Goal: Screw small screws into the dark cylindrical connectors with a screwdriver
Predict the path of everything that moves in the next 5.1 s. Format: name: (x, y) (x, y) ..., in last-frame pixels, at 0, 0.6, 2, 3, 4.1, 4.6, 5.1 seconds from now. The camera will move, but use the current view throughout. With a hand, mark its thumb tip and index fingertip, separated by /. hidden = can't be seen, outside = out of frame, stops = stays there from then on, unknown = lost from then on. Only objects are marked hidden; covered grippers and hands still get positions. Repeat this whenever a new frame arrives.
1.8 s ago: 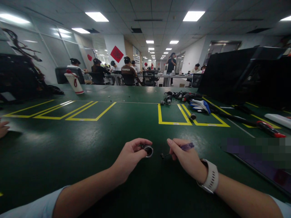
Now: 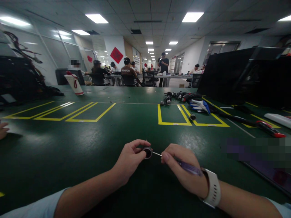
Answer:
purple-handled screwdriver: (180, 163) (179, 146) (179, 144) (177, 166) (175, 143) (171, 122) (170, 123)
dark cylindrical connector: (147, 152) (147, 152) (146, 150) (150, 151) (140, 133) (132, 117) (132, 117)
left hand: (149, 153)/(151, 145) (150, 151)/(151, 144) (149, 149)/(152, 144) (152, 153)/(154, 143) (141, 133)/(144, 128) (133, 117)/(135, 114) (134, 115)/(134, 114)
right hand: (163, 154)/(162, 165) (165, 140)/(169, 152) (168, 137)/(170, 148) (161, 157)/(161, 166) (163, 136)/(162, 145) (164, 115)/(165, 120) (164, 117)/(164, 122)

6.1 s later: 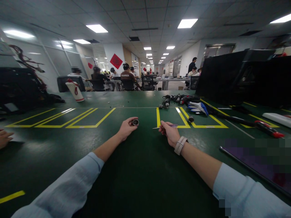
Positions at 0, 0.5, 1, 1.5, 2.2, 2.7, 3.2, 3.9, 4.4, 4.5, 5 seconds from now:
purple-handled screwdriver: (167, 127) (161, 128) (159, 136) (158, 134) (157, 134) (158, 134) (156, 139) (157, 137) stops
dark cylindrical connector: (135, 122) (144, 130) (143, 133) (143, 134) stops
left hand: (139, 127)/(138, 119) (146, 134)/(144, 129) (148, 135)/(146, 135) (150, 136)/(147, 137) (148, 137)/(147, 138) stops
right hand: (161, 121)/(161, 126) (158, 124)/(154, 128) (152, 133)/(148, 136) (155, 131)/(150, 133) (155, 131)/(150, 134) (153, 131)/(149, 135) (150, 135)/(146, 140) (151, 134)/(147, 138) (155, 131)/(150, 134) (153, 133)/(149, 137) (154, 132)/(150, 134)

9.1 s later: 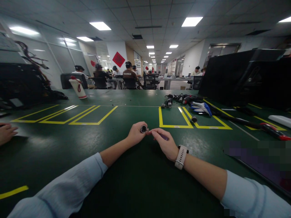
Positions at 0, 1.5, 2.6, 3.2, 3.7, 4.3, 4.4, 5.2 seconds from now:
purple-handled screwdriver: (160, 135) (170, 125) (175, 121) (158, 159) (161, 157) (168, 157) (168, 155) (179, 154)
dark cylindrical connector: (143, 129) (150, 134) (168, 126) stops
dark cylindrical connector: (194, 120) (194, 120) hidden (147, 159) (151, 160) (154, 155) (154, 159) (151, 150)
left hand: (150, 130)/(146, 131) (154, 135)/(154, 136) (169, 142)/(170, 136) (150, 167)/(152, 159) (149, 168)/(158, 156) (149, 167)/(163, 163) (149, 167)/(161, 161) (150, 157)/(155, 147)
right hand: (153, 132)/(148, 131) (168, 120)/(167, 124) (168, 121)/(170, 120) (154, 165)/(150, 158) (155, 169)/(156, 157) (161, 162)/(161, 158) (160, 163)/(163, 155) (168, 142)/(177, 162)

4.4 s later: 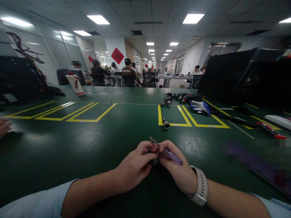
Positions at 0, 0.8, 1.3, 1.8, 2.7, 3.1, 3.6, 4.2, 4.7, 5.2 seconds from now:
purple-handled screwdriver: (168, 153) (178, 152) (178, 154) (175, 154) (168, 164) (167, 168) (178, 157) (175, 154) (177, 152) (175, 154)
dark cylindrical connector: (154, 156) (151, 148) (154, 152) (150, 145) (148, 145) (146, 147) (145, 147) (147, 148) stops
left hand: (148, 164)/(160, 159) (149, 155)/(155, 144) (147, 162)/(162, 160) (149, 152)/(153, 140) (149, 149)/(150, 139) (147, 148)/(148, 142) (148, 147)/(148, 141) (149, 150)/(150, 142) stops
right hand: (159, 160)/(162, 153) (167, 140)/(176, 160) (165, 145)/(175, 164) (162, 145)/(171, 164) (156, 159)/(158, 168) (154, 163)/(156, 170) (165, 147)/(174, 166) (159, 148)/(168, 164) (164, 143)/(172, 160) (161, 145)/(169, 161)

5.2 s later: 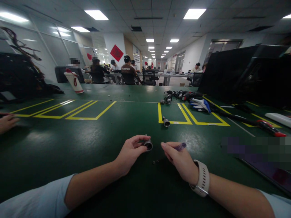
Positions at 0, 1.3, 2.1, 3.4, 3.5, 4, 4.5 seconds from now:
purple-handled screwdriver: (176, 151) (173, 169) (174, 155) (170, 161) stops
left hand: (150, 148)/(151, 138) (149, 148)/(150, 142) (149, 149)/(150, 139) (148, 149)/(151, 144) stops
right hand: (161, 142)/(169, 159) (158, 160)/(163, 173) (157, 148)/(168, 165) (157, 153)/(160, 167) stops

